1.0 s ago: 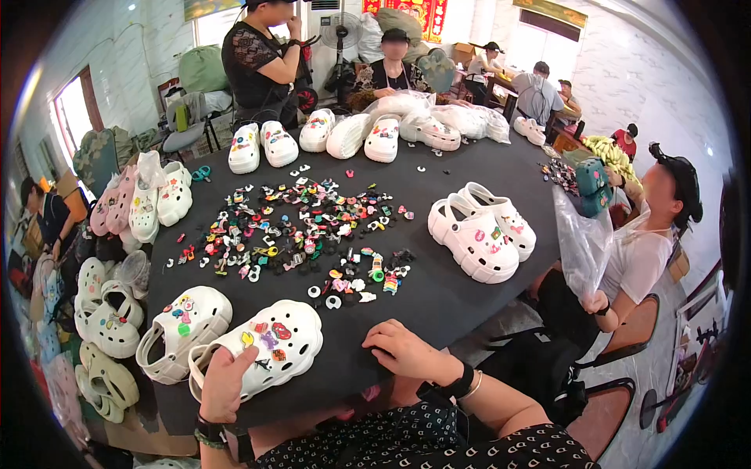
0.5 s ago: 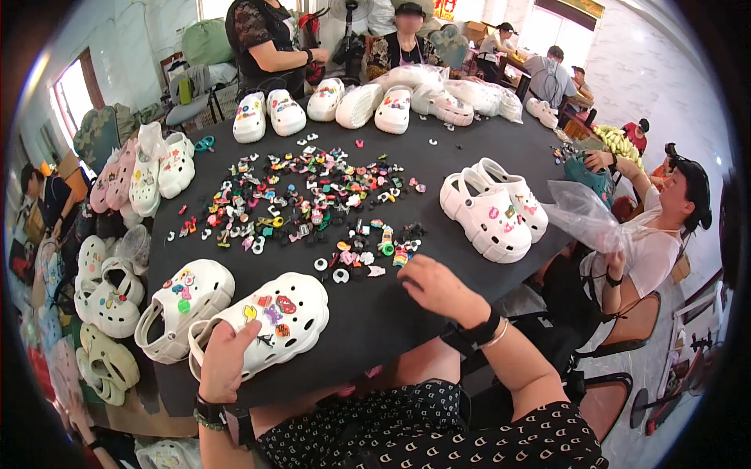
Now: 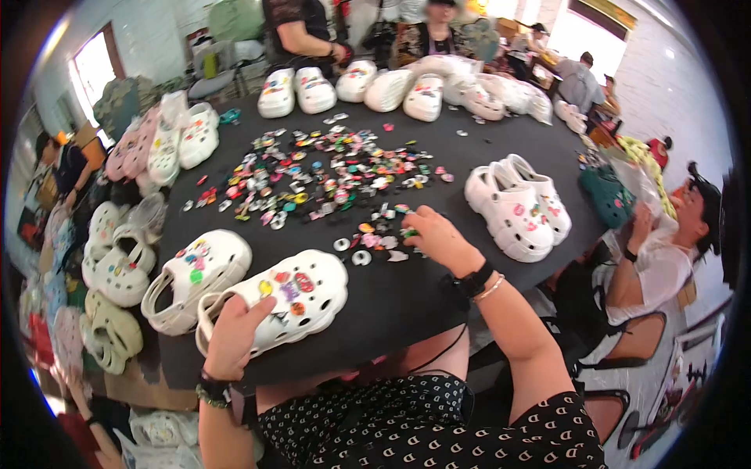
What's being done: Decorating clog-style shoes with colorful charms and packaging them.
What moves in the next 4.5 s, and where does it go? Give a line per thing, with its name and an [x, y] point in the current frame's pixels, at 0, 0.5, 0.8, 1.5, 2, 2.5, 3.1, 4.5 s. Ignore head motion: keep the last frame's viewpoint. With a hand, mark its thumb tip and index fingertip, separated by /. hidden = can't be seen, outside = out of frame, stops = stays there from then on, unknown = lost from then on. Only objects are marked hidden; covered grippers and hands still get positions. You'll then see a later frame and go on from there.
red lips charm: [304, 281] [304, 281] [304, 281] [304, 275] [311, 245] [317, 218] hidden hidden
left hand: [272, 299]/[277, 292] [277, 297]/[284, 289] stops
right hand: [409, 242]/[408, 228] [423, 245]/[423, 236] [371, 279]/[363, 241] [308, 289]/[297, 272] [301, 268]/[297, 263] [321, 223]/[318, 224] [306, 314]/[291, 285] [361, 240]/[360, 218]

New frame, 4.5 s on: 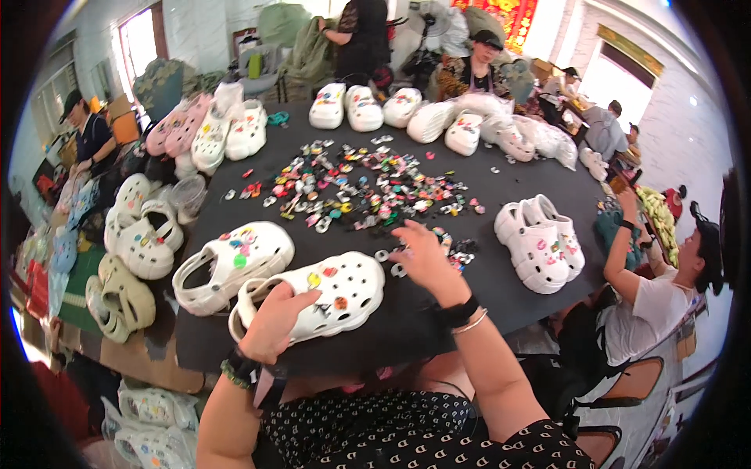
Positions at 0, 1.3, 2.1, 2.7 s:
white clog with yellow and Eiffel Tower charms: [312, 298] [307, 294] [304, 299] [280, 308]
left hand: [316, 292]/[319, 285] [306, 292]/[312, 276] [316, 293]/[321, 277] [276, 299]/[255, 309]
right hand: [393, 255]/[396, 235] [325, 298]/[325, 292] [389, 263]/[386, 255] [369, 304]/[371, 285]

